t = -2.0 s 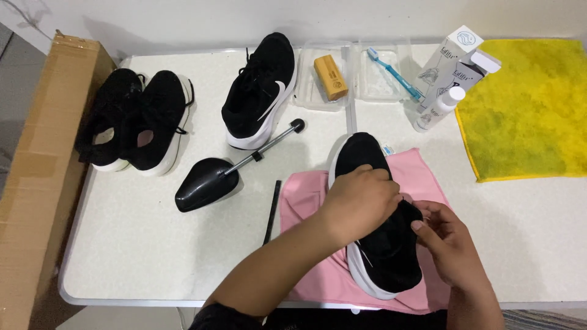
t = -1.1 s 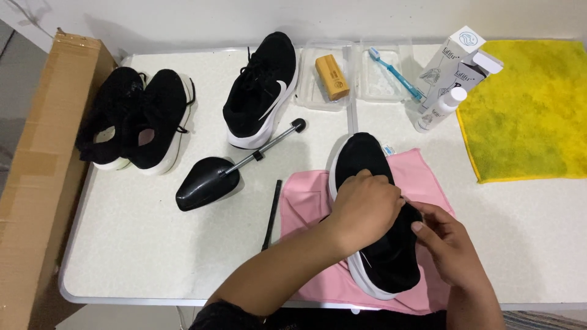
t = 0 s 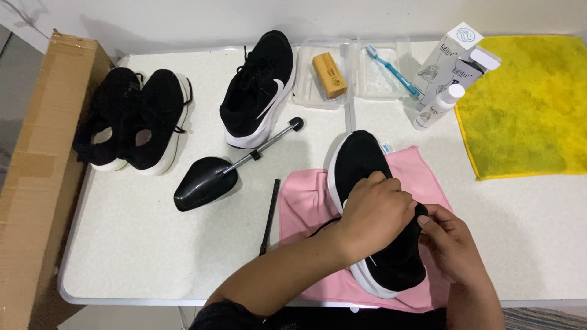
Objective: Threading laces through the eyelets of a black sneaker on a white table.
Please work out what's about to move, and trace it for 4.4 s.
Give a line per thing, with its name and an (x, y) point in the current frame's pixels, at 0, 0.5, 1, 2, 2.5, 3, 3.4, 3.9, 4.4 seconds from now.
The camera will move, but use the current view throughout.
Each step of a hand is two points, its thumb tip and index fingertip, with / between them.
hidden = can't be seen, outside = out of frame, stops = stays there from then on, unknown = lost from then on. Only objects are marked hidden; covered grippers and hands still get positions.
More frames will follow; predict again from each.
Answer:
black shoelace: (323, 226) (318, 227) (319, 227) (442, 208) (442, 215) (443, 224) (412, 201) (415, 208) (400, 211)
left hand: (412, 201)/(399, 211) (397, 214)/(398, 213) (400, 208)/(400, 213) (393, 228)/(370, 199) (383, 243)/(375, 191) (353, 209)/(341, 210) (363, 201)/(358, 206) (371, 221)/(359, 214) (326, 205)/(322, 213)
right hand: (421, 219)/(411, 214) (417, 221)/(410, 214) (427, 215)/(418, 203) (573, 206)/(576, 202) unknown

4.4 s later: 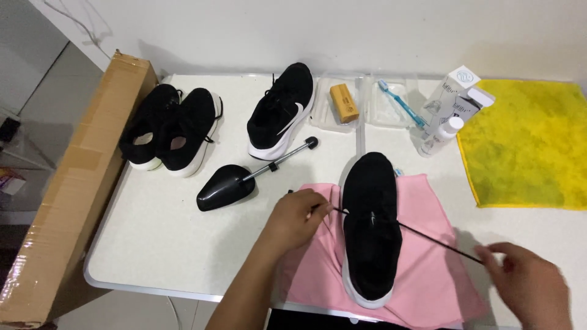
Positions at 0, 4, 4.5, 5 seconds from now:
left hand: (331, 208)/(327, 217) (313, 249)/(316, 231) stops

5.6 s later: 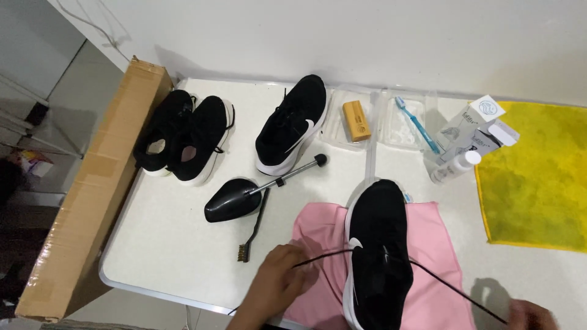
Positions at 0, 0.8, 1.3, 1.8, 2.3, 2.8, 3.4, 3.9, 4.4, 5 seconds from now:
black shoelace: (409, 261) (333, 245) (327, 239) (437, 262) (422, 258) (442, 271) (392, 254) (387, 258) (380, 250) (381, 250)
left hand: (307, 268)/(307, 263) (213, 236)/(220, 249) (210, 241)/(228, 243) (364, 265)/(359, 241) (371, 270)/(369, 245) (369, 264)/(367, 245) (360, 255)/(369, 245) (360, 255)/(370, 246) (376, 262)/(376, 260) (380, 262)/(380, 261)

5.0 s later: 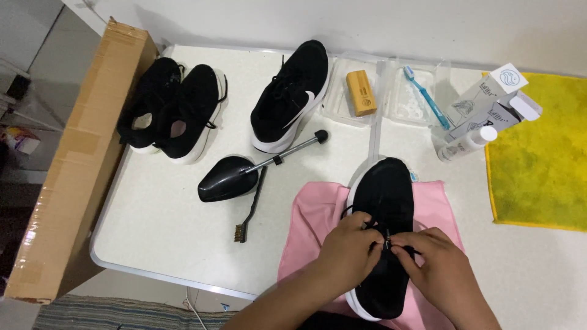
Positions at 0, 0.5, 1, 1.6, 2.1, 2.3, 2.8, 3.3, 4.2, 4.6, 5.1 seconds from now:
black shoelace: (382, 234) (353, 223) (352, 220) (342, 220) (348, 220) (347, 220) (351, 219) (363, 227) (317, 239) (314, 240) (334, 220)
left hand: (381, 246)/(380, 245) (369, 252)/(368, 249) (377, 259)/(366, 237) (360, 247)/(353, 256) (357, 245)/(361, 247) (361, 245)/(356, 251) (360, 237)/(361, 244) (367, 241)/(367, 240) (219, 233)/(218, 240) (262, 239)/(258, 236) (368, 246)/(366, 245)
right hand: (396, 251)/(391, 240) (391, 252)/(390, 231) (449, 249)/(444, 246) (371, 256)/(364, 253) (370, 248)/(368, 244) (369, 245)/(367, 239) (364, 248)/(371, 228) (382, 243)/(376, 232) (365, 254)/(374, 231) (369, 258)/(383, 226) (393, 256)/(403, 238)

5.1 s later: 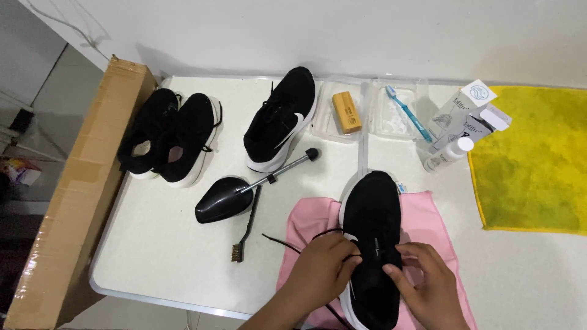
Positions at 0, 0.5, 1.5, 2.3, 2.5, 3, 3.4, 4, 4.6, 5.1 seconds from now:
black shoelace: (326, 235) (328, 238) (327, 263) (340, 242) (374, 240) (386, 249) (384, 249) (324, 212) stops
left hand: (359, 259)/(357, 258) (353, 271)/(354, 271) (321, 243)/(326, 249) (329, 244)/(334, 243) (363, 247)/(376, 237) (387, 240)/(386, 243) (368, 241)/(376, 249) (373, 239)/(371, 245) (377, 249)/(384, 253) (363, 253)/(374, 253)
right hand: (386, 269)/(395, 250) (405, 260)/(408, 256) (400, 265)/(406, 257) (386, 261)/(383, 250) (381, 256)/(382, 252) (389, 258)/(392, 254) (389, 259)/(392, 257) (388, 257)/(389, 253) (388, 263)/(392, 259) (387, 264)/(387, 260)

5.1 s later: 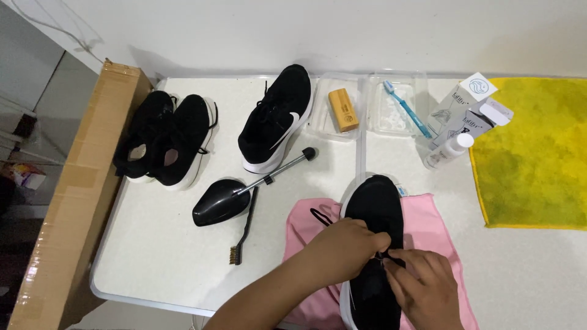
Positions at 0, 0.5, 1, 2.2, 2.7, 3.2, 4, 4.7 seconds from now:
black shoelace: (323, 217) (328, 215) (320, 223) (318, 229) hidden hidden (301, 278) (305, 278)
left hand: (362, 253)/(374, 254) (368, 252)/(382, 254) (375, 255)/(379, 251) (378, 260)/(386, 255) (375, 280)/(377, 234) (425, 316)/(437, 258) (391, 274)/(404, 256) (397, 270)/(392, 276)

